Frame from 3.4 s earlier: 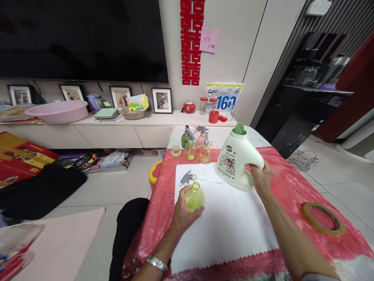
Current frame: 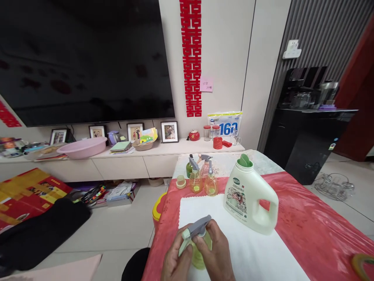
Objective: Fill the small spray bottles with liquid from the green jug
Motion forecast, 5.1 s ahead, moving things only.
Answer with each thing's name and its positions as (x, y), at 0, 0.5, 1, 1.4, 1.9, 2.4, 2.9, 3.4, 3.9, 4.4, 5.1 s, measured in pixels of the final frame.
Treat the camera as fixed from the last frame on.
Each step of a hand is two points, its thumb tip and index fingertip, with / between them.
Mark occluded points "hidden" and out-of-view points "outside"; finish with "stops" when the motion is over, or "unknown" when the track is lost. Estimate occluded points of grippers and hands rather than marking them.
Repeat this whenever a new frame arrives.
yellow spray bottle: (200, 250) (201, 243) (202, 246) (201, 251) (199, 251) (200, 252) (200, 252) (199, 250) (199, 248) (200, 249) (215, 261)
grey trigger spray head: (196, 229) (199, 227) (195, 228) (197, 227) (198, 226) (200, 228) (203, 228) (204, 231) (202, 230) (209, 224) (231, 216)
right hand: (198, 234)/(198, 231) (198, 234)/(199, 230) (200, 240)/(196, 224) (205, 237)/(197, 227) (204, 244)/(198, 224) (201, 242)/(199, 231) (202, 239)/(195, 229) (199, 242)/(194, 233) (199, 241)/(195, 233) (203, 236)/(199, 225) (226, 228)/(211, 212)

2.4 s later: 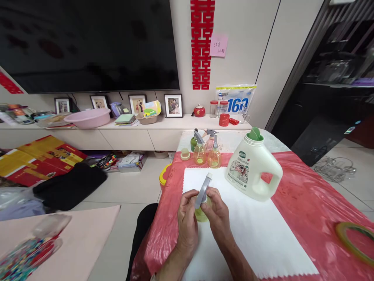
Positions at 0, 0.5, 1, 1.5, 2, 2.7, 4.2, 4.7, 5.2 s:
yellow spray bottle: (202, 209) (202, 209) (201, 208) (201, 207) (202, 208) (217, 216) (278, 162) (277, 158) (283, 157)
grey trigger spray head: (203, 191) (205, 192) (206, 194) (205, 193) (212, 189) (237, 181) (291, 150) (287, 143) (292, 142)
left hand: (196, 196)/(197, 195) (196, 197)/(197, 194) (194, 195)/(196, 192) (191, 194)/(193, 190) (208, 222)/(195, 196) (218, 244)/(218, 203) (196, 201)/(200, 189) stops
right hand: (203, 202)/(201, 195) (204, 200)/(198, 192) (202, 202)/(197, 195) (201, 201)/(198, 196) (205, 198)/(201, 190) (231, 191)/(215, 179) (280, 153)/(284, 152) (286, 153)/(290, 153) (292, 188)/(290, 184)

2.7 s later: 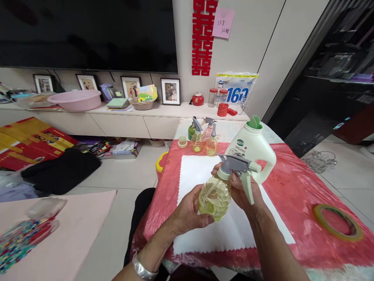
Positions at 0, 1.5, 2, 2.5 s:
yellow spray bottle: (214, 197) (272, 152) (271, 149) (278, 147)
grey trigger spray head: (237, 165) (285, 142) (282, 135) (288, 134)
left hand: (214, 221)/(215, 187) (192, 186)/(196, 176) stops
right hand: (230, 174)/(213, 164) (275, 144)/(279, 144) (281, 145)/(283, 145) (283, 175)/(281, 173)

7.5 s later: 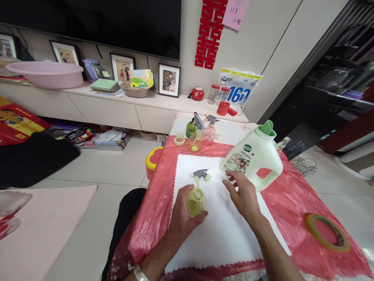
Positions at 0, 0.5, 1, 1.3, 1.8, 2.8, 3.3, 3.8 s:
pale green detergent jug: (254, 158) (254, 158) (254, 158) (254, 158) (254, 158) (252, 161) (289, 170) (298, 226)
yellow spray bottle: (196, 202) (194, 202) (192, 198) (192, 197) (194, 199) (204, 202) (205, 205) (202, 198)
left hand: (206, 211)/(192, 187) (204, 208)/(190, 187) (202, 206)/(189, 183) (201, 205)/(188, 183) (202, 207)/(190, 185) (213, 218)/(201, 185) (213, 222)/(203, 188) (211, 213)/(197, 185)
right hand: (225, 181)/(225, 175) (265, 245)/(271, 253) (281, 246)/(289, 256) (285, 238)/(290, 246) (280, 239)/(294, 257) (262, 164)/(264, 167) (299, 186)/(312, 184) (330, 227)/(322, 213)

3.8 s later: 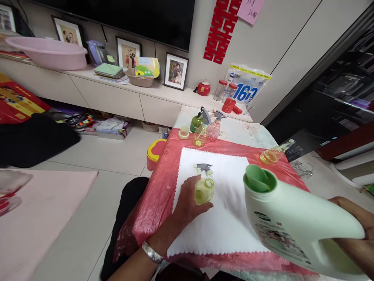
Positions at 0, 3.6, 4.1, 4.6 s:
pale green detergent jug: (298, 222) hidden (272, 203) (270, 203)

